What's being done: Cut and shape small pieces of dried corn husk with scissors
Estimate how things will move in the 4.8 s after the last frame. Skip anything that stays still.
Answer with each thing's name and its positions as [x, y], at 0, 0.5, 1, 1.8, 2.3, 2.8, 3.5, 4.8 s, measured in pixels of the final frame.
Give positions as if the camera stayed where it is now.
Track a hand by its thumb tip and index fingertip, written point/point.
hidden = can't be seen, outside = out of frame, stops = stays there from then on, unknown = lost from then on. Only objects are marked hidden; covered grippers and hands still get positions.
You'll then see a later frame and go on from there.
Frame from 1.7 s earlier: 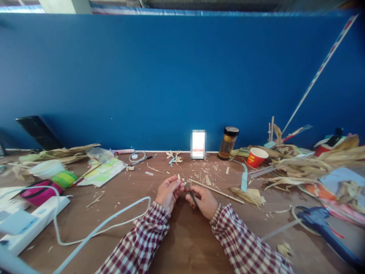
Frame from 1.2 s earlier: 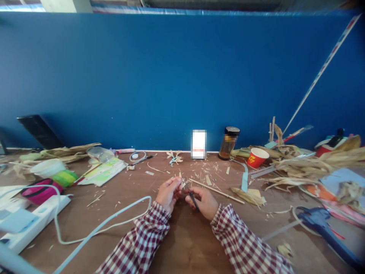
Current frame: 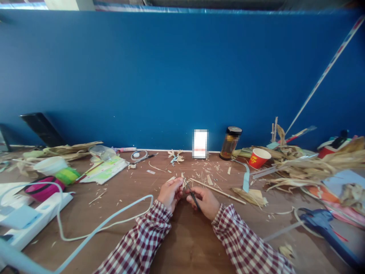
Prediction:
dark-handled scissors: [193, 196] [193, 196] [193, 196] [195, 194] [196, 191] [199, 184] [200, 184] [193, 195]
small pale corn husk piece: [183, 178] [183, 178] [183, 178] [184, 179] [185, 181] [189, 190] [189, 183] [180, 177]
left hand: [183, 179]/[184, 179] [183, 179]/[183, 180] [183, 179]/[184, 181] [184, 178]/[184, 180] [185, 180]/[183, 180] [194, 192]/[190, 192] [193, 185]/[190, 188] [182, 176]/[181, 178]
right hand: [187, 197]/[184, 193] [187, 197]/[184, 194] [187, 197]/[184, 194] [188, 195]/[186, 192] [190, 192]/[188, 187] [192, 191]/[193, 182] [193, 188]/[194, 182] [188, 198]/[185, 195]

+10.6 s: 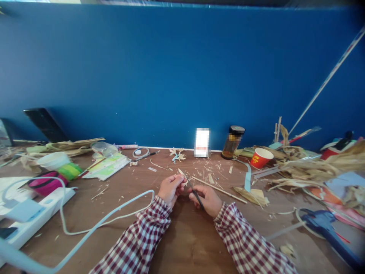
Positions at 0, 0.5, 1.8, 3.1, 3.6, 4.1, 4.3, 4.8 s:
dark-handled scissors: [194, 193] [195, 193] [198, 189] [202, 182] [203, 181] [207, 178] stops
small pale corn husk piece: [182, 174] [182, 173] [175, 173] hidden [179, 171] [196, 182] [196, 184] hidden
left hand: [185, 175]/[186, 178] [185, 175]/[185, 178] [179, 175]/[177, 177] [179, 185]/[182, 186] [181, 174]/[178, 173] [199, 187]/[197, 192] [198, 190]/[197, 193] [198, 188]/[196, 187]
right hand: [190, 195]/[188, 193] [190, 195]/[188, 194] [192, 189]/[190, 188] [198, 181]/[195, 181] [199, 180]/[196, 180] [198, 183]/[200, 175] stops

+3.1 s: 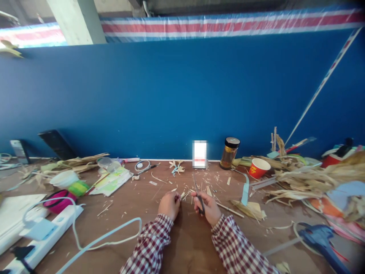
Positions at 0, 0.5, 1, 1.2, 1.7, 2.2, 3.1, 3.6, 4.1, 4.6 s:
dark-handled scissors: [199, 197] [199, 197] [203, 193] [204, 194] [203, 193] [202, 197] [205, 195] [192, 207] stops
small pale corn husk piece: hidden [177, 185] [193, 197] [193, 199] hidden hidden hidden [185, 190] stops
left hand: [178, 199]/[181, 200] [179, 189]/[177, 187] [196, 203]/[195, 207] [196, 206]/[195, 208] [195, 203]/[194, 202] [197, 205]/[195, 207] [195, 205]/[194, 205] [186, 194]/[185, 194] stops
right hand: [195, 197]/[192, 196] [195, 197]/[193, 195] [195, 199]/[197, 189] [196, 197]/[198, 191] [195, 197]/[198, 189] [195, 201]/[197, 191] [197, 198]/[199, 190] [186, 210]/[186, 203] stops

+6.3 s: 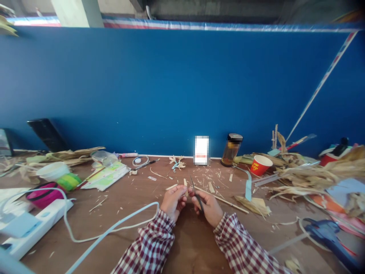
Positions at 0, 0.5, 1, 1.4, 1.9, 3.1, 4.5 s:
right hand: [193, 197]/[189, 195] [191, 198]/[188, 195] [189, 203]/[186, 199] [189, 203]/[186, 200] [189, 204]/[186, 201] [190, 201]/[188, 199] [192, 198]/[191, 193]

